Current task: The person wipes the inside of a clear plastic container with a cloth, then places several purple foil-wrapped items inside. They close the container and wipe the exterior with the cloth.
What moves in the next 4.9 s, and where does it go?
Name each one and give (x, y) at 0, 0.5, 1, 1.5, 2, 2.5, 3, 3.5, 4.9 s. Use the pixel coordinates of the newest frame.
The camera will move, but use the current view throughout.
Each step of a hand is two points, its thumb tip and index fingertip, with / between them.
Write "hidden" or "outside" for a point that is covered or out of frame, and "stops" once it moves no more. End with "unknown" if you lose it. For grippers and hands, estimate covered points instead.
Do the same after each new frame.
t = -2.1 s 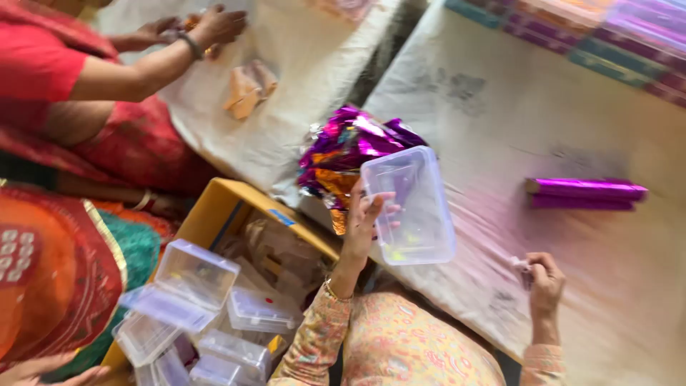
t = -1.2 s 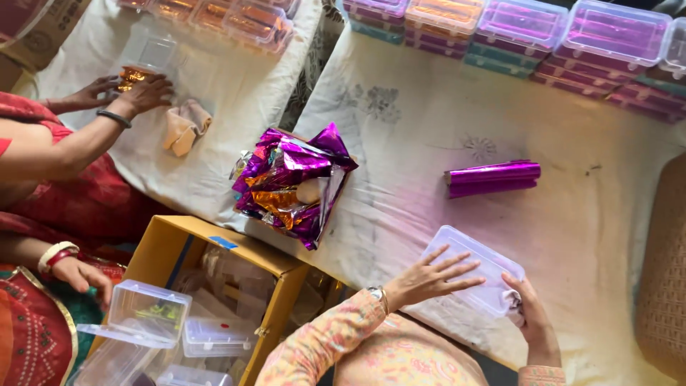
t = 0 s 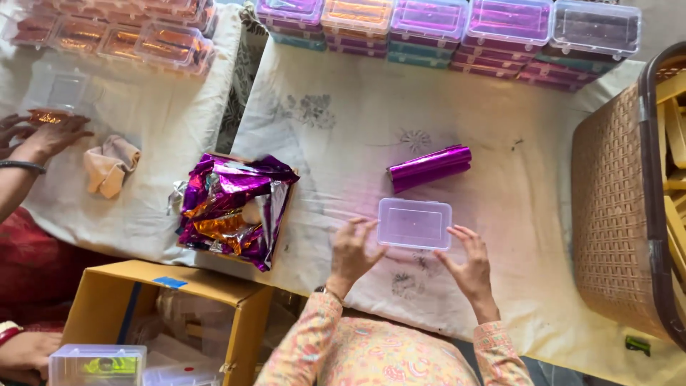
clear plastic hinged container: (414, 224) (422, 229) (425, 234) (426, 215) (425, 211) (425, 211) (423, 216) (433, 224) (441, 222)
small crumpled pale cloth: hidden hidden hidden hidden (415, 231) (428, 227) (433, 236) (411, 235) (419, 234)
left hand: (385, 243)/(375, 220) (399, 251)/(406, 232) (407, 234)/(410, 219) (404, 164)/(395, 155) (384, 216)/(410, 211) (430, 226)/(420, 201) (417, 266)/(387, 214) (418, 272)/(402, 224) (413, 266)/(403, 225)
right hand: (437, 250)/(453, 227) (434, 263)/(467, 225) (444, 261)/(463, 237) (446, 268)/(452, 254) (421, 244)/(424, 224) (441, 236)/(442, 228) (440, 240)/(441, 227) (422, 250)/(416, 233) (417, 252)/(417, 239)

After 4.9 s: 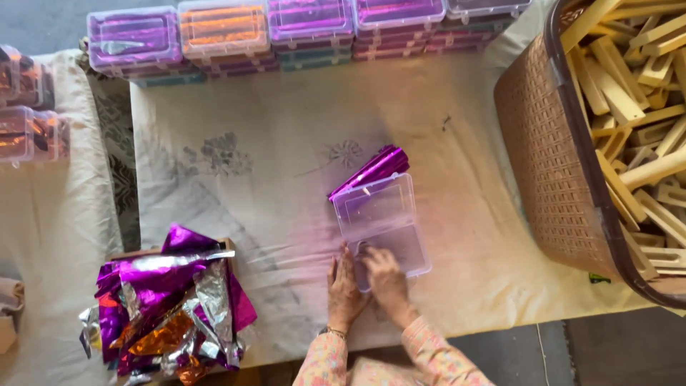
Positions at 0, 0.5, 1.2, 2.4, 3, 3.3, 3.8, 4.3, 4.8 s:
small crumpled pale cloth: (363, 251) (373, 252) (388, 245) (366, 250) (367, 248) (398, 251) (396, 249) (394, 248) (387, 275)
left hand: (369, 281)/(345, 251) (377, 285)/(346, 251) (374, 285)/(341, 253) (373, 291)/(345, 255) (376, 286)/(346, 253) (375, 288)/(344, 255) (372, 289)/(343, 255) (374, 291)/(343, 257) (376, 294)/(349, 260)
right hand: (368, 271)/(363, 258) (383, 264)/(373, 257) (387, 253)/(381, 247) (372, 253)/(365, 248) (372, 256)/(365, 251) (401, 256)/(392, 250) (397, 258)/(385, 250) (395, 256)/(389, 246) (394, 282)/(388, 279)

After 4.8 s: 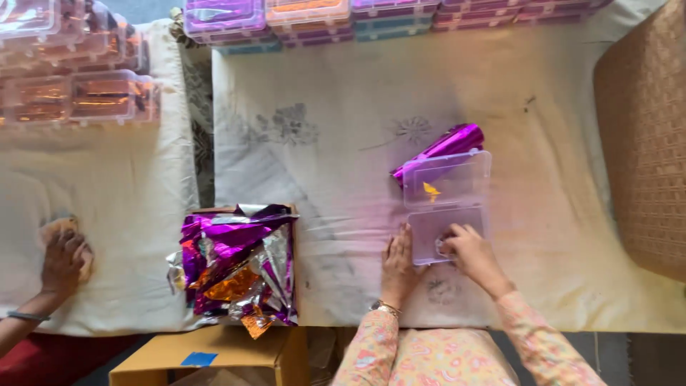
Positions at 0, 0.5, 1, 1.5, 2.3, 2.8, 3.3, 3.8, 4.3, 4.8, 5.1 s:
small crumpled pale cloth: (443, 246) (453, 224) (455, 236) (451, 219) (454, 234) (448, 214) (424, 248) (428, 239) (460, 223) (452, 222) (418, 236)
right hand: (450, 253)/(443, 249) (455, 231)/(448, 222) (457, 245)/(449, 238) (456, 228)/(447, 220) (461, 239)/(453, 231) (451, 226)/(442, 215) (432, 258)/(426, 256) (435, 248)/(429, 248) (462, 232)/(456, 225) (456, 232)/(448, 226) (427, 247)/(419, 243)

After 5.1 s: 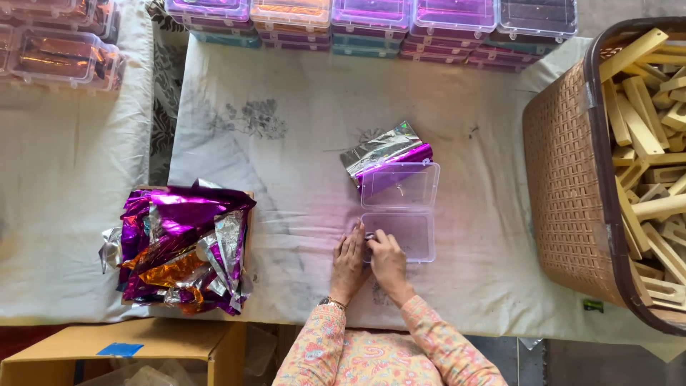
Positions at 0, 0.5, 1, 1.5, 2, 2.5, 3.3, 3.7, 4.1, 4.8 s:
small crumpled pale cloth: (371, 238) (390, 226) (368, 227) (370, 224) (388, 251) (401, 237) (371, 238) (416, 244) (377, 234) (390, 237)
right hand: (378, 250)/(371, 245) (386, 235)/(386, 232) (375, 236)/(368, 231) (372, 234)/(367, 228) (393, 258)/(384, 254) (401, 242)/(398, 237) (379, 242)/(368, 234) (415, 256)/(415, 251) (376, 242)/(369, 237) (399, 247)/(395, 235)

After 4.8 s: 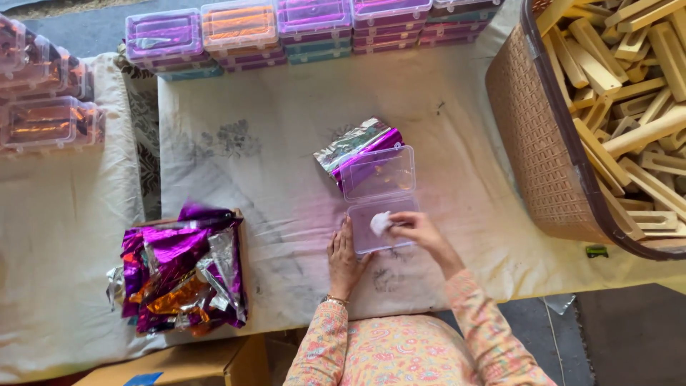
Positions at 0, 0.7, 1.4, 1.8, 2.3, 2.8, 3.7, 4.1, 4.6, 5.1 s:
clear plastic hinged container: (382, 198) (390, 201) (402, 210) (408, 211) (405, 210) (401, 207) (407, 209) (398, 213) stops
small crumpled pale cloth: (382, 223) (450, 197) stops
purple foil-wrapped bar: (366, 153) (366, 153) (366, 153) (362, 151) (378, 141) (383, 141) (349, 164) (382, 229) (376, 255) (380, 287)
left hand: (375, 252)/(347, 219) (331, 227)/(324, 215) (321, 140)/(312, 145) (339, 152)/(327, 156) (364, 159)/(351, 112) (364, 163)/(356, 122) (336, 172)/(306, 160) (368, 237)/(342, 213) (364, 261)/(346, 231) (368, 296)/(355, 257)
right hand: (394, 231)/(388, 220) (416, 213)/(435, 194) (440, 219)/(443, 205) (446, 219)/(448, 207) (445, 218)/(447, 206) (443, 218)/(445, 205) (436, 224)/(453, 208) (390, 208)/(382, 200) (399, 218)/(387, 201) (405, 254)/(395, 234)

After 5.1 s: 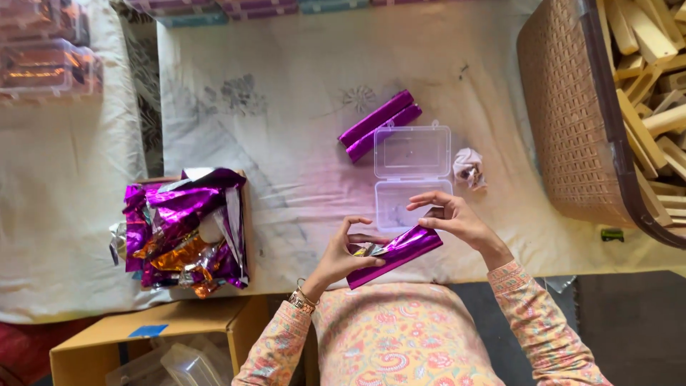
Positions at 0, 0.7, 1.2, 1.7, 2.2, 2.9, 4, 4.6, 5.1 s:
purple foil-wrapped bar: (394, 255) (393, 257) (407, 228) (404, 224) (395, 223) (392, 226) (410, 209) (419, 198) (417, 207)
left hand: (381, 262)/(370, 223) (380, 260)/(374, 229) (387, 242)/(386, 222) (387, 237)/(386, 223) (377, 232)/(378, 222) (374, 232)/(380, 228) (375, 212)/(379, 206) (372, 220)/(368, 214) (409, 225)/(403, 199)
right hand: (422, 222)/(412, 201) (416, 258)/(401, 233) (424, 229)/(419, 215) (437, 201)/(427, 188) (446, 183)/(446, 172) (437, 197)/(436, 191) (426, 195)/(426, 189) (445, 186)/(445, 181) (426, 200)/(426, 195)

